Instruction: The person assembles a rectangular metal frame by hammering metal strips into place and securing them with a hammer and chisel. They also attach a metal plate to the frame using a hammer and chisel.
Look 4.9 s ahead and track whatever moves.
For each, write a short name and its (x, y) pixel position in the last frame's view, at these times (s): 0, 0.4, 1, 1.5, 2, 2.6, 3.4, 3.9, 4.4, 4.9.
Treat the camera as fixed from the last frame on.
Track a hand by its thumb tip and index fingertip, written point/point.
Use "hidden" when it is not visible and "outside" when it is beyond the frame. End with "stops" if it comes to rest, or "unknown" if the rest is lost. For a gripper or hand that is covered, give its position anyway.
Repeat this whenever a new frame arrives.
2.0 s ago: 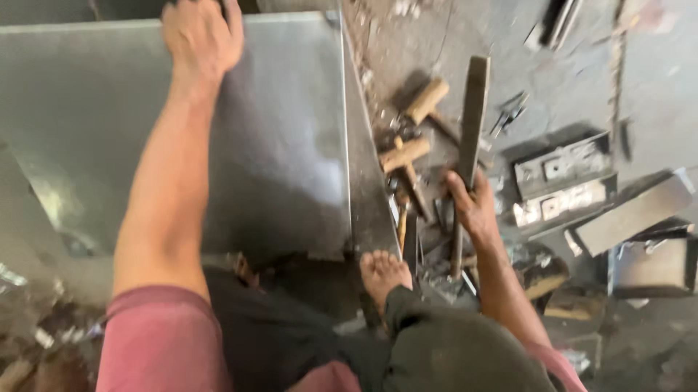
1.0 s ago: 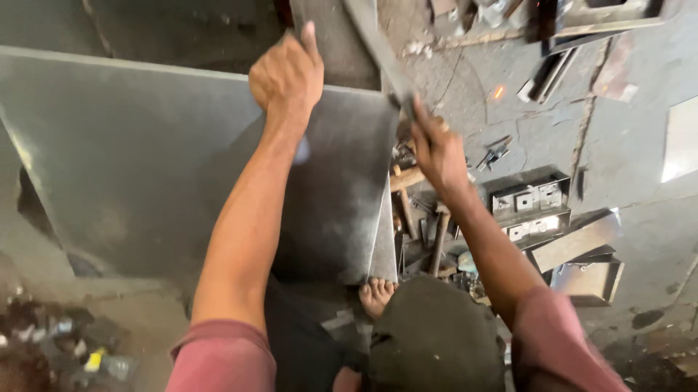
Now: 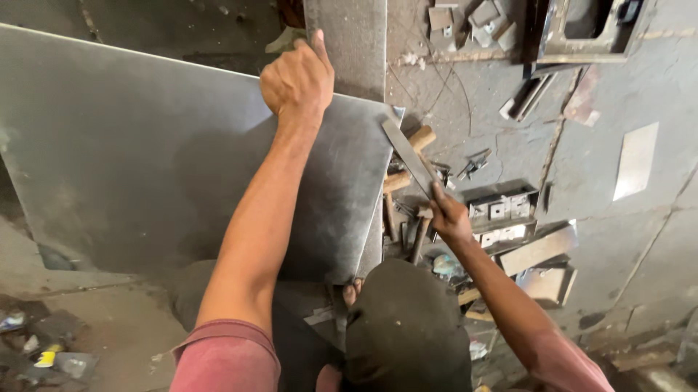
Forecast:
rectangular sheet-metal panel: (196, 169) (198, 167) (196, 170) (200, 170) (194, 170) (198, 168) (202, 172) (202, 173) (213, 174) (204, 147)
long flat metal file: (411, 159) (397, 144) (435, 113) (418, 114) (400, 105) (416, 138) (410, 152) (388, 140) (450, 113) (446, 176)
left hand: (319, 34)/(305, 65) (318, 31)/(305, 60) (338, 34)/(302, 37) (340, 33)/(304, 38) (340, 29)/(302, 36) (332, 36)/(302, 46) (329, 36)/(299, 46) (327, 35)/(296, 43) unknown
right hand: (418, 172)/(421, 147) (408, 155)/(412, 131) (469, 123)/(464, 121) (436, 122)/(434, 116) (416, 120)/(409, 105) (439, 153)/(427, 147) (419, 146)/(405, 151) (411, 151)/(403, 182) (446, 142)/(423, 164) (437, 212)/(421, 223)

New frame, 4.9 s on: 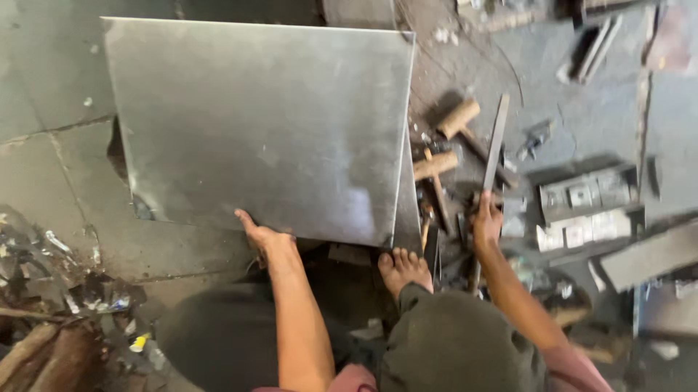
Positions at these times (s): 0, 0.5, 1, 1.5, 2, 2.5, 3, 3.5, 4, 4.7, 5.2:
rectangular sheet-metal panel: (262, 133) (280, 86) (265, 69) (268, 67) (267, 74) (265, 73) (264, 75) (266, 74) (265, 80) stops
long flat metal file: (496, 144) (505, 120) (440, 96) (450, 74) (446, 21) outside (459, 12) (454, 3) (456, 32) (459, 38) (466, 7)
left hand: (236, 209)/(256, 201) (354, 166)/(359, 170) (402, 110)/(373, 54) (405, 121)/(377, 70) (409, 121)/(381, 71) (411, 109)/(384, 58) (413, 107)/(388, 55) (415, 106)/(391, 54) (415, 105)/(390, 54) (413, 108)/(390, 59) (414, 113)/(392, 61)
right hand: (490, 184)/(475, 202) (489, 179)/(481, 183) (446, 167)/(460, 144) (452, 118)/(467, 92) (448, 90)/(461, 63) (468, 15)/outside (490, 21)/(486, 52) (479, 13)/(470, 23) (463, 67)/(467, 48) (465, 60)/(450, 70) (464, 44)/(446, 62)

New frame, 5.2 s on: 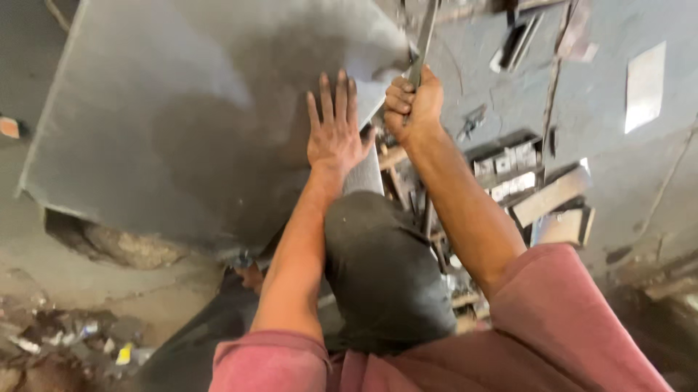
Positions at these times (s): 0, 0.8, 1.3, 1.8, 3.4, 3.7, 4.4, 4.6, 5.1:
rectangular sheet-metal panel: (216, 107) (217, 108) (221, 105) (226, 103) (261, 213) (253, 191) (260, 168) (261, 168) (250, 171)
long flat metal file: (424, 41) (415, 72) (411, 86) (393, 92) hidden hidden (397, 152) stops
narrow metal latch strip: hidden hidden hidden hidden hidden hidden (456, 154) (447, 147) (444, 146)
right hand: (423, 75)/(408, 97) (421, 86)/(402, 93) (419, 109)/(398, 134) (411, 94)/(393, 118) (367, 174)/(383, 161) (342, 232)/(335, 206) (455, 154)/(465, 145) (438, 156)/(448, 158) (442, 151)/(448, 148)

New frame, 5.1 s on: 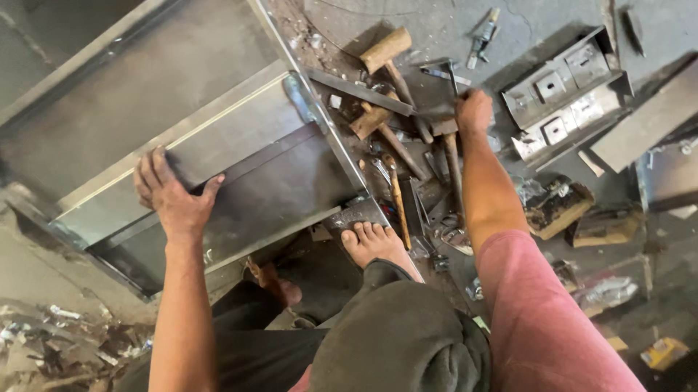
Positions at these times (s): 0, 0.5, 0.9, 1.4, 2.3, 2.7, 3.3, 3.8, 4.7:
narrow metal latch strip: (453, 83) (446, 84) (450, 73) (218, 38) (245, 26) (238, 20) (231, 24) (238, 23) hidden
left hand: (225, 180)/(158, 149) (226, 177)/(157, 149) (223, 168)/(163, 140) (239, 58)/(243, 67) (264, 53)/(248, 49) (259, 55)/(247, 48) (249, 56)/(238, 52) (254, 55)/(245, 49) (252, 58)/(238, 29)
right hand: (450, 90)/(458, 85) (433, 98)/(450, 95) (442, 79)/(442, 82) (345, 117)/(347, 106) (377, 126)/(380, 121) (380, 127)/(382, 122) (383, 128)/(386, 124) (384, 128)/(387, 123) (479, 149)/(482, 149)

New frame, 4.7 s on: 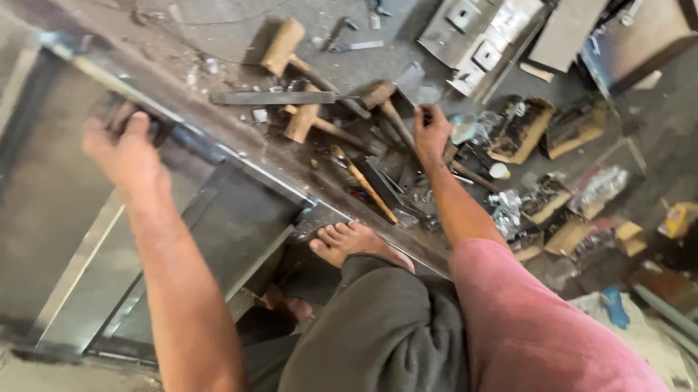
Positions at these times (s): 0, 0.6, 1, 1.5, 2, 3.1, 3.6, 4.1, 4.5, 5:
rectangular sheet-metal panel: (115, 240) (115, 240) (115, 240) (112, 232) (115, 228) (120, 225) (119, 223) (116, 220) (105, 221) (103, 223)
small round greenish cup: (464, 127) (465, 123) (385, 58) (362, 52) stops
thin small applicator stick: hidden hidden hidden hidden (377, 49) (142, 63) (138, 64) (137, 66) (215, 65) (289, 63)
left hand: (143, 112)/(114, 90) (131, 119)/(112, 103) (118, 102)/(124, 93) (105, 92)/(127, 91) (95, 83)/(134, 85) (84, 86)/(130, 80) (89, 93)/(126, 85) (93, 85)/(128, 84) (64, 1)/(4, 42) (143, 89)/(31, 48)
right hand: (416, 102)/(419, 101) (446, 120)/(487, 106) (371, 69)/(398, 29) (362, 42)/(362, 16) (368, 44)/(368, 37) (159, 50)/(152, 49) (142, 52)/(138, 52) (138, 51)/(132, 52) (207, 18)/(201, 16) (292, 55)/(290, 56)

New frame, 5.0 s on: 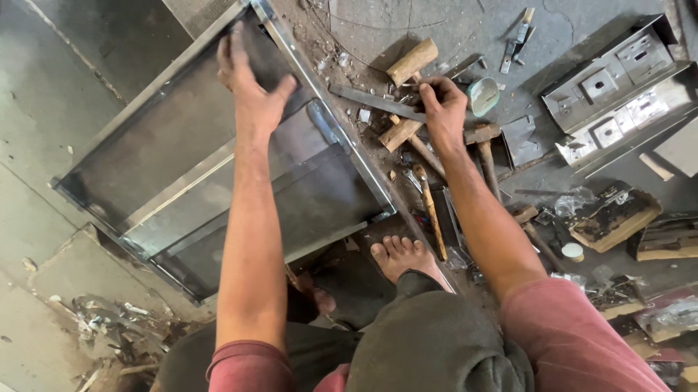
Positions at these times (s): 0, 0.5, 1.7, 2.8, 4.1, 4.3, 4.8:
rectangular sheet-metal panel: (227, 169) (224, 171) (222, 176) (216, 186) stops
thin small applicator stick: (414, 86) (425, 92) (491, 102) (342, 106) (306, 117) (311, 121) (346, 131)
left hand: (293, 70)/(231, 14) (315, 90)/(249, 13) (326, 169)/(250, 123) (344, 157)/(260, 111) (346, 141)/(266, 110) (345, 143)/(267, 112) (306, 136)/(253, 122)
right hand: (421, 79)/(418, 80) (435, 84)/(432, 83) (500, 89)/(504, 86) (357, 109)/(358, 98) (320, 117)/(315, 111) (324, 121)/(319, 116) (354, 130)/(350, 121)

